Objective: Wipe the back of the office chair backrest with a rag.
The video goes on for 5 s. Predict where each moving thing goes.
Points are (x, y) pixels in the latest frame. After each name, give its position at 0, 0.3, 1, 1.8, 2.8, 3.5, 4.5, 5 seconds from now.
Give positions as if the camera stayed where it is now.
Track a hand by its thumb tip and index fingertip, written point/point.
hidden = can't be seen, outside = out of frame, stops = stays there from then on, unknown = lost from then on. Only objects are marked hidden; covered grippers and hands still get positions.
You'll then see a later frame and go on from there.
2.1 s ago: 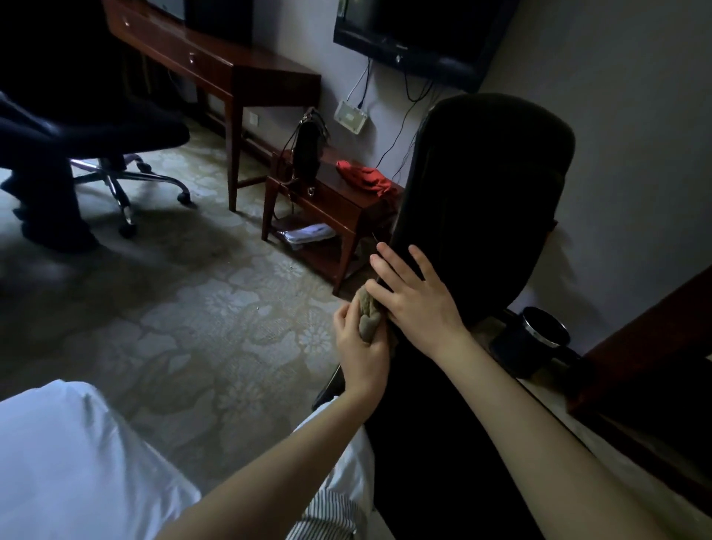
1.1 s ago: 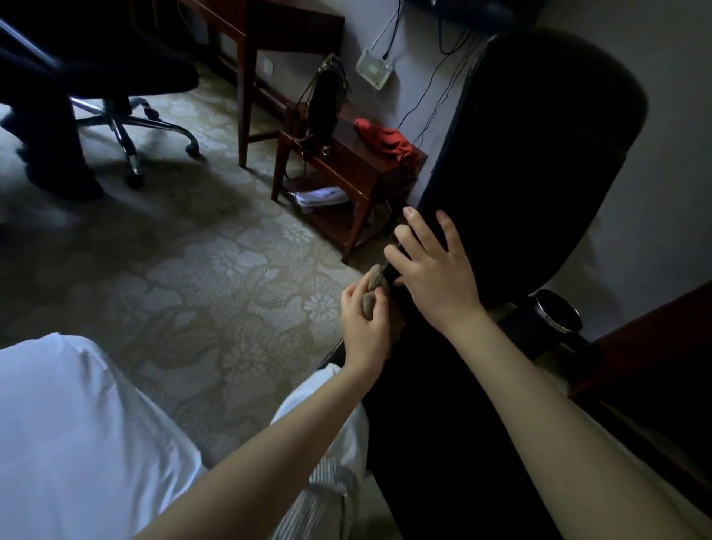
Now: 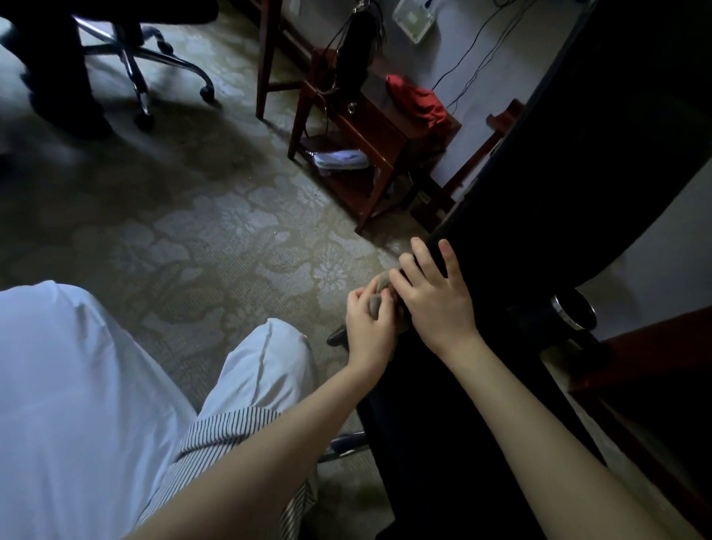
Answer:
grey-brown rag: (383, 298) (353, 335) (357, 334) (336, 356) (342, 352) (352, 343) (449, 215) (436, 231)
black office chair with chalk-marked backrest: (501, 289) (495, 286) (488, 287) (481, 292) (475, 290) (480, 295) (543, 290) (541, 316)
left hand: (384, 293)/(378, 279) (354, 319)/(359, 312) (363, 319)/(364, 315) (324, 338)/(330, 333) (325, 332)/(331, 330) (339, 319)/(344, 318) (453, 179)/(471, 172) (464, 176)/(460, 196)
right hand: (411, 273)/(412, 269) (422, 268)/(414, 262) (393, 298)/(395, 291) (394, 298)/(393, 289) (392, 299)/(390, 287) (391, 304)/(391, 290) (487, 270)/(489, 216) (481, 262)/(476, 203)

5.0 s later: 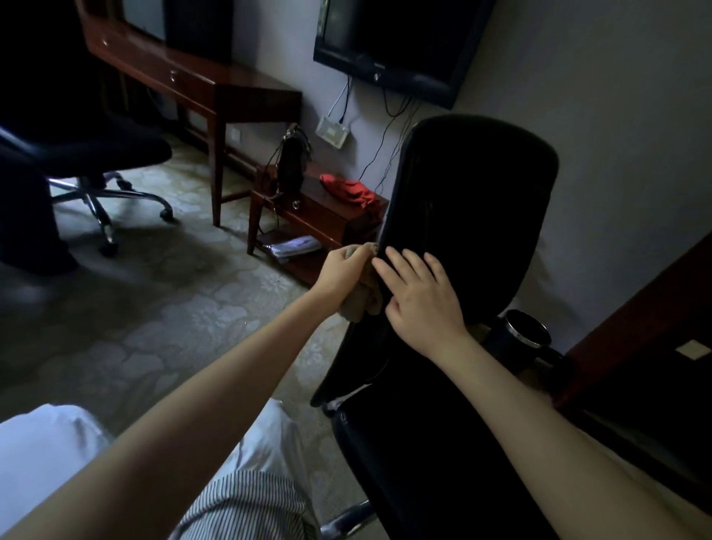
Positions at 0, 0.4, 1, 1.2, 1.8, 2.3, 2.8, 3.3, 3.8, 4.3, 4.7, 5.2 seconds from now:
grey-brown rag: (363, 287) (358, 316) (472, 229) (431, 243) (437, 300) (565, 500) (415, 320) (505, 155) (419, 183) (603, 217) (495, 181) (487, 157)
black office chair with chalk-marked backrest: (445, 328) (434, 363) (444, 420) (444, 425) (430, 489) outside outside outside outside outside outside (659, 467)
left hand: (371, 247)/(372, 260) (369, 273)/(376, 286) (484, 232)/(479, 199) (429, 218)/(446, 203) (447, 260)/(478, 216) (633, 416)/(675, 436) (445, 268)/(448, 256) (527, 133)/(537, 88) (433, 141)/(429, 137) (666, 195)/(654, 188) (541, 143)/(546, 136) (521, 129)/(532, 129)
right hand: (396, 301)/(383, 263) (396, 321)/(380, 280) (476, 353)/(469, 303) (478, 337)/(472, 280) (507, 284)/(506, 214) outside outside outside outside outside outside (631, 243)/(620, 192)

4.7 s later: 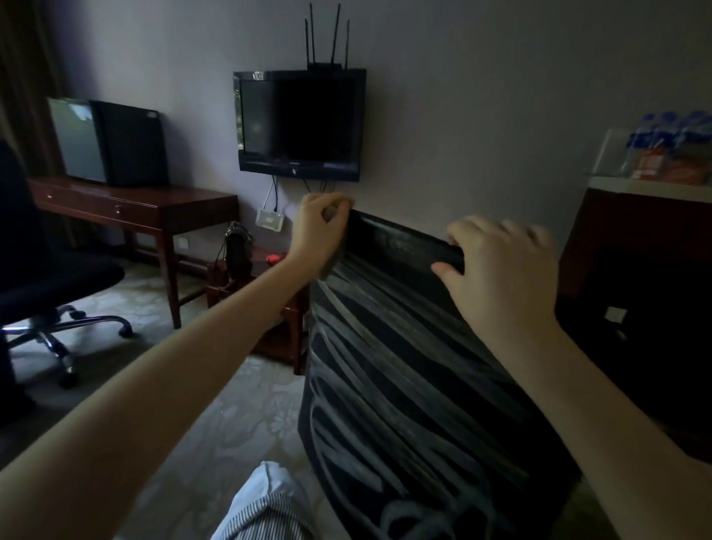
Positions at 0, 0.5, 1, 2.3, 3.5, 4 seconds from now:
grey-brown rag: (334, 228) (331, 217) (348, 228) (410, 259) (384, 293) (440, 349)
black office chair with chalk-marked backrest: (428, 395) (415, 339) (398, 333) (413, 418) (416, 427) (409, 417)
left hand: (346, 204)/(352, 199) (342, 198)/(351, 196) (352, 214)/(359, 204) (421, 245)/(423, 233) (386, 278)/(383, 269) (451, 333)/(441, 321)
right hand: (434, 261)/(451, 241) (376, 241)/(369, 220) (381, 239)/(372, 222) (498, 329)/(481, 305) (467, 343)/(484, 300) (473, 343)/(484, 299)

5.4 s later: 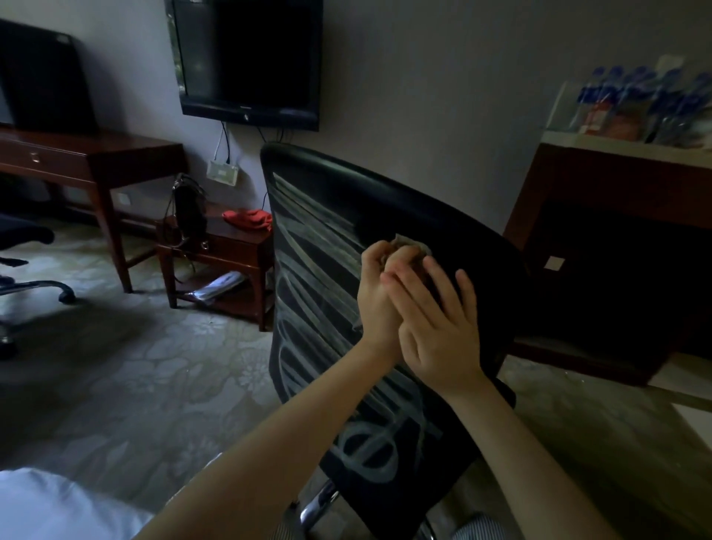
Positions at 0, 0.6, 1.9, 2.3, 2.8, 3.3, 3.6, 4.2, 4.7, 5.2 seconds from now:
grey-brown rag: (403, 256) (344, 281) (363, 259) (377, 206) (366, 268) (357, 209) (332, 253) (359, 205) (334, 278) (328, 295)
black office chair with chalk-marked backrest: (384, 334) (397, 335) (416, 333) (430, 336) (434, 336) (432, 324) (443, 330) (455, 339) (430, 329) (436, 324)
left hand: (418, 263)/(422, 257) (342, 264)/(338, 258) (375, 252)/(366, 240) (385, 206)/(383, 197) (377, 267)/(375, 257) (364, 208)/(361, 200) (340, 251)/(337, 243) (376, 208)/(393, 204) (339, 279)/(364, 285) (350, 302)/(364, 296)
right hand: (409, 298)/(390, 261) (421, 302)/(407, 263) (447, 280)/(436, 246) (485, 287)/(475, 255) (416, 267)/(396, 234) (435, 265)/(426, 229) (460, 271)/(448, 235) (422, 271)/(409, 236) (427, 266)/(413, 232) (429, 272)/(414, 236)

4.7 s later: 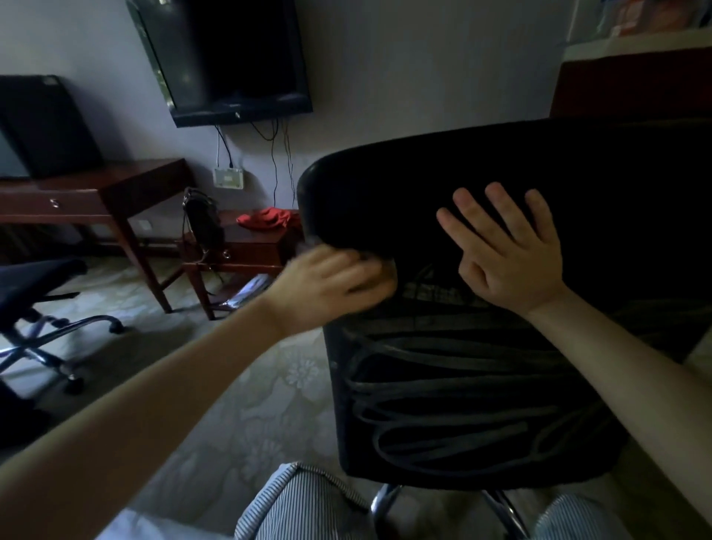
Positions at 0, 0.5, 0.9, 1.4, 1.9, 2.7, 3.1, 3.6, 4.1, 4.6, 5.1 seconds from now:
grey-brown rag: (356, 271) (353, 291) (387, 241) (405, 266) (389, 280) (397, 303) (341, 282) (412, 289) (338, 259) (438, 281) (422, 281)
black office chair with chalk-marked backrest: (484, 312) (491, 305) (495, 303) (500, 306) (494, 313) (468, 298) (459, 295) (456, 292) (465, 308) stops
left hand: (362, 270)/(392, 273) (380, 293)/(395, 285) (408, 236)/(422, 228) (429, 258)/(441, 251) (401, 276)/(418, 272) (406, 306)/(397, 287) (332, 263)/(325, 256) (440, 287)/(429, 269) (318, 231)/(311, 227) (445, 271)/(428, 259) (424, 271)/(410, 256)
right hand: (466, 235)/(441, 197) (469, 241)/(444, 202) (462, 241)/(443, 200) (514, 257)/(498, 216) (516, 276)/(496, 238) (424, 279)/(396, 238) (455, 302)/(434, 252) (436, 303)/(411, 258) (453, 324)/(417, 285) (526, 333)/(490, 297) (543, 330)/(508, 301)

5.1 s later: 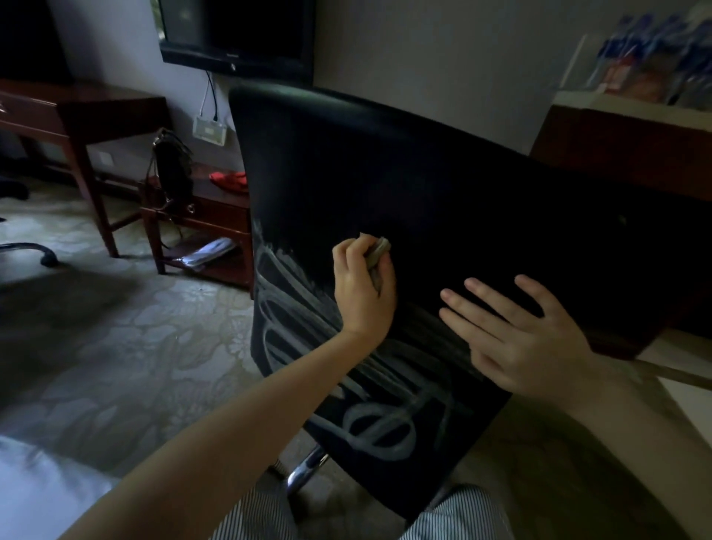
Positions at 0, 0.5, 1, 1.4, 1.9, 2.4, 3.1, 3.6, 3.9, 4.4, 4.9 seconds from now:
grey-brown rag: (377, 263) (354, 293) (355, 254) (314, 213) (382, 285) (353, 335) (333, 330) (326, 311) (327, 370) (325, 366) (316, 349)
black office chair with chalk-marked backrest: (406, 295) (378, 294) (355, 295) (351, 297) (358, 308) (357, 295) (347, 283) (338, 278) (344, 273) (353, 274) (350, 275)
left hand: (381, 253)/(372, 237) (364, 280)/(359, 267) (366, 254)/(363, 236) (317, 194)/(316, 189) (440, 282)/(446, 267) (361, 324)/(349, 314) (338, 316)/(327, 302) (330, 306)/(325, 289) (326, 367)/(318, 350) (321, 358)/(323, 347) (315, 345)/(312, 327)
right hand: (472, 325)/(449, 294) (397, 327)/(368, 294) (397, 327)/(362, 298) (422, 328)/(416, 268) (419, 321)/(455, 242) (433, 337)/(385, 312) (380, 312)/(354, 288) (371, 309)/(345, 287) (369, 342)/(346, 324) (362, 362)/(346, 350) (363, 367)/(347, 348)

